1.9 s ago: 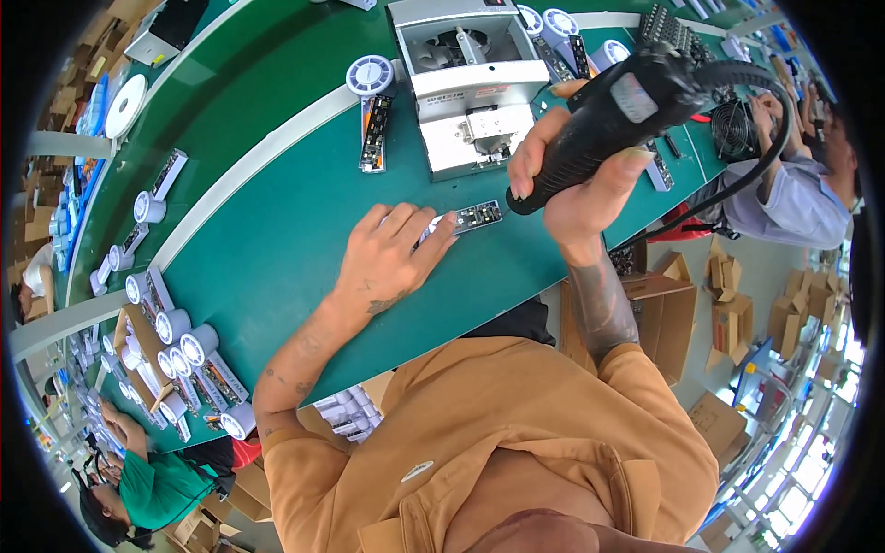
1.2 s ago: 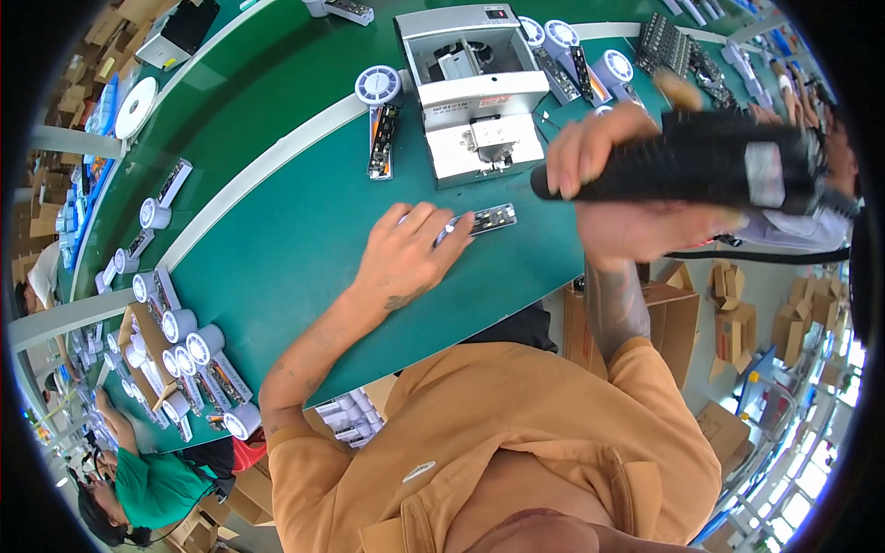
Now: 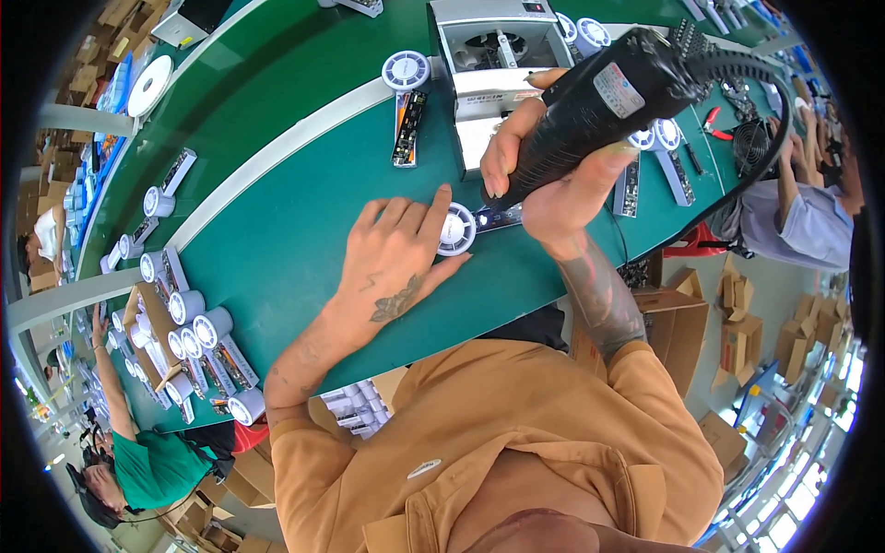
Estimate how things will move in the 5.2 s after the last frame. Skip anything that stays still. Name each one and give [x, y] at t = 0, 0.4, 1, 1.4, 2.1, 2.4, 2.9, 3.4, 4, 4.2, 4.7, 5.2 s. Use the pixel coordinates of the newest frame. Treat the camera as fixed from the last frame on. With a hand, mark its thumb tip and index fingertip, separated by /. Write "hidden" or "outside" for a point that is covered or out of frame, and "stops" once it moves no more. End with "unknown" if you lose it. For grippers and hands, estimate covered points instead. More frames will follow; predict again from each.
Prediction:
black electric screwdriver: [595, 113] [567, 116] [576, 132] [610, 59] [595, 133] [601, 160] [576, 188] [600, 183] [584, 213] [687, 206] [641, 66] [591, 112]
lavender handheld fan with exposed circuit board: [476, 223] [475, 227] [482, 228] [481, 230] [467, 231] [470, 239] [455, 249] [203, 132] [198, 136] stops
lavender handheld fan with exposed circuit board: [353, 3] [353, 3] [353, 3] [353, 3] [353, 3] [353, 3] [353, 3] [353, 3] [289, 7] [400, 47] [475, 226] [474, 225]
left hand: [457, 257]/[443, 194] [455, 262]/[445, 201] [456, 259]/[446, 200] [457, 260]/[447, 200] [461, 258]/[451, 197] [460, 259]/[453, 200] [458, 258]/[451, 204] [206, 158]/[186, 138] [275, 51]/[280, 48] [316, 110]/[316, 109] [452, 242]/[446, 235] [470, 247]/[459, 225]
right hand: [644, 167]/[525, 76] [600, 194]/[487, 106] [603, 200]/[497, 112] [673, 102]/[569, 16] [649, 186]/[524, 98] [635, 238]/[514, 142] [573, 274]/[496, 153] [636, 172]/[575, 148] [622, 195]/[561, 178] [734, 232]/[672, 149] [686, 110]/[570, 36] [631, 148]/[537, 86]

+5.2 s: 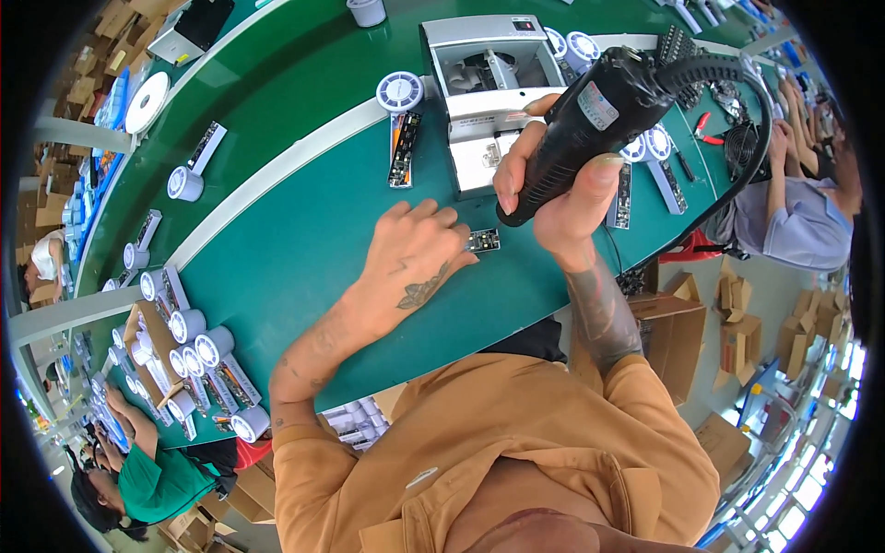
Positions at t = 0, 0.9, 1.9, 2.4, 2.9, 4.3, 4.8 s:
black electric screwdriver: [584, 131] [611, 160] [613, 162] [685, 135] [622, 140] [677, 109] [595, 154]
lavender handheld fan with exposed circuit board: [470, 242] [480, 242] [489, 238] [481, 237] [464, 243] [468, 246] [461, 245]
left hand: [467, 264]/[456, 242] [477, 259]/[467, 241] [485, 257]/[468, 244] [503, 261]/[499, 226] [445, 284]/[421, 238] stops
right hand: [622, 168]/[530, 105] [648, 216]/[554, 115] [646, 212]/[559, 126] [757, 205]/[636, 43] [675, 197]/[553, 82] [728, 175]/[602, 48] [645, 220]/[512, 112]

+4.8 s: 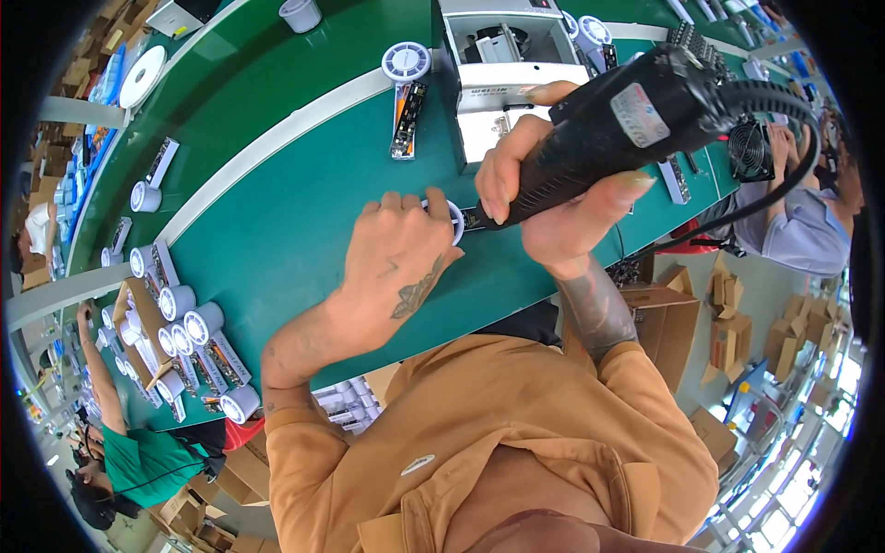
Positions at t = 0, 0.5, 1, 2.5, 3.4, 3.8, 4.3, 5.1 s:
black electric screwdriver: [615, 131] [592, 177] [553, 185] [721, 185] [646, 116] [649, 128] [643, 197] [664, 145]
lavender handheld fan with exposed circuit board: [463, 220] [458, 222] [439, 218] hidden [224, 91] stops
lavender handheld fan with exposed circuit board: [299, 14] [299, 14] [299, 14] [254, 44] [475, 229] [476, 229] [482, 226] [483, 225]
left hand: [442, 258]/[425, 216] [447, 253]/[424, 229] [453, 247]/[434, 225] [204, 95]/[218, 70] [446, 266]/[471, 239] [446, 263]/[473, 238] [450, 259]/[474, 237] [453, 254]/[476, 238]
right hand: [667, 200]/[528, 84] [603, 254]/[499, 144] [529, 286]/[483, 166] [750, 233]/[670, 126] [652, 134]/[594, 89] [679, 160]/[602, 93] [624, 202]/[566, 147] [687, 183]/[601, 102]

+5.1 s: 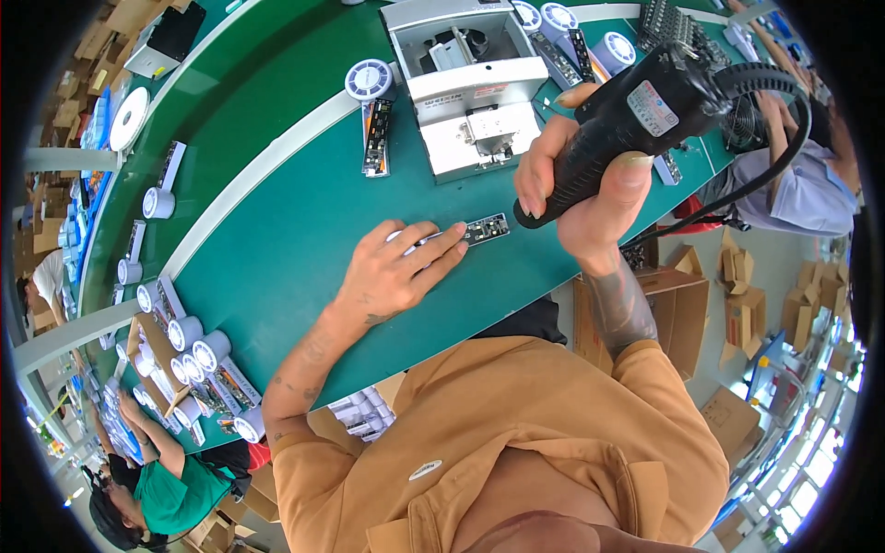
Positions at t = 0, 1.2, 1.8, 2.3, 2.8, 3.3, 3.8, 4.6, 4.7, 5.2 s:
black electric screwdriver: [625, 129] [666, 189] [573, 100] [504, 129] [591, 40] [547, 127] [554, 143] [567, 251] [586, 234] [600, 207]
lavender handheld fan with exposed circuit board: [460, 234] [467, 229] [451, 238] [447, 242] [460, 234] [454, 238] [453, 238] [447, 242] [447, 243] [201, 131]
left hand: [438, 264]/[458, 246] [447, 258]/[466, 241] [447, 267]/[427, 209] [448, 265]/[432, 214] [448, 260]/[444, 204] [450, 264]/[440, 212] [452, 265]/[438, 218] [453, 263]/[440, 208] [435, 266]/[427, 213] [209, 133]/[189, 105]
right hand: [649, 169]/[557, 92] [708, 258]/[603, 134] [604, 136]/[505, 64] [489, 214]/[443, 121] [646, 73]/[543, 47] [569, 182]/[475, 100] [553, 216]/[479, 127] [510, 317]/[491, 181] [602, 298]/[517, 185] [629, 188]/[587, 172]

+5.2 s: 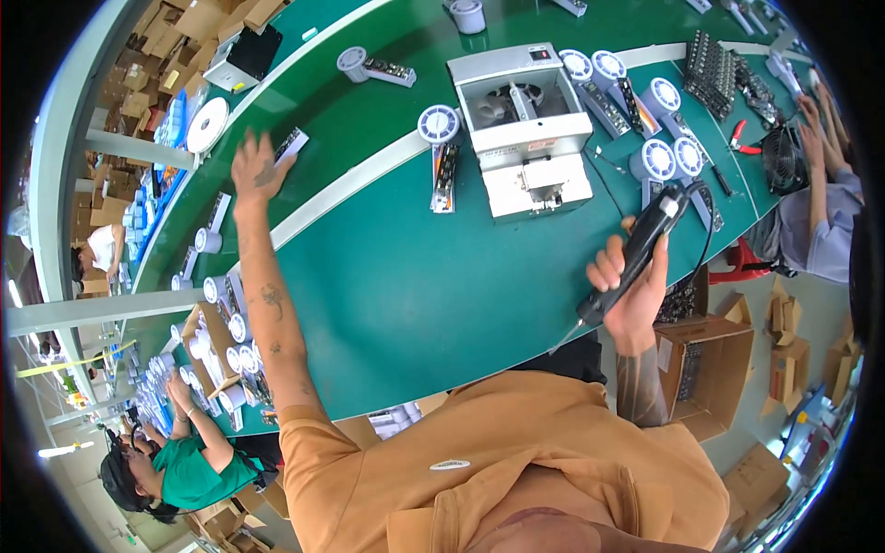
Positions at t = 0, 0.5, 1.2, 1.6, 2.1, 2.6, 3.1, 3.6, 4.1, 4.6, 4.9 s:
black electric screwdriver: [636, 252] [648, 258] [628, 130] [616, 157] [617, 185] [629, 186] [651, 205] [628, 128] [632, 157] [682, 132] [610, 105]
lavender handheld fan with exposed circuit board: [285, 153] [268, 187] stops
lavender handheld fan with exposed circuit board: [372, 66] [367, 45] [504, 270] [506, 271] [506, 272] [507, 268] [509, 266] [517, 251] [520, 249] [536, 244] [515, 249]
left hand: [287, 153]/[269, 125] [363, 73]/[353, 46] [499, 291]/[512, 278] [496, 297]/[514, 277] [499, 299]/[516, 277] [504, 295]/[518, 273] [506, 290]/[520, 270] [513, 276]/[525, 260] [516, 274]/[530, 256] [532, 270]/[545, 251] [506, 283]/[489, 234]
right hand: [663, 234]/[626, 219] [685, 247]/[637, 228] [632, 174]/[582, 104] [624, 195]/[576, 135] [605, 240]/[563, 160] [615, 239]/[583, 155] [694, 260]/[604, 186] [630, 138]/[594, 114] [633, 191]/[590, 141] [702, 159]/[615, 114] [605, 115]/[586, 106]

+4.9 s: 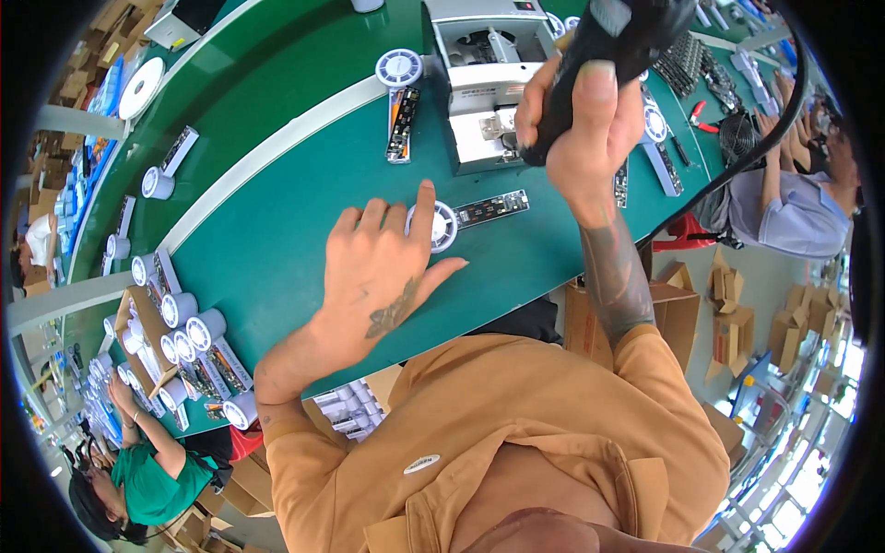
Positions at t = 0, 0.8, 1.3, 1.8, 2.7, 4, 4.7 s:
black electric screwdriver: [597, 58] [517, 97] [613, 48] [579, 91] [554, 115] [655, 180] [569, 205]
lavender handheld fan with exposed circuit board: [460, 218] [457, 218] [462, 214] [464, 213] [457, 215] [418, 204] hidden
lavender handheld fan with exposed circuit board: [366, 4] [366, 4] [366, 4] [366, 4] [366, 4] [366, 4] [312, 8]
left hand: [449, 255]/[429, 200] [441, 258]/[425, 199] [442, 251]/[428, 194] [446, 249]/[434, 190] [450, 249]/[436, 193] [378, 213]/[382, 162] [323, 7]/[289, 10]
right hand: [592, 68]/[563, 56] [488, 153]/[460, 110] [632, 73]/[572, 34] [571, 129]/[523, 108] [532, 177]/[487, 121] [700, 189]/[638, 148] [597, 188]/[558, 169]

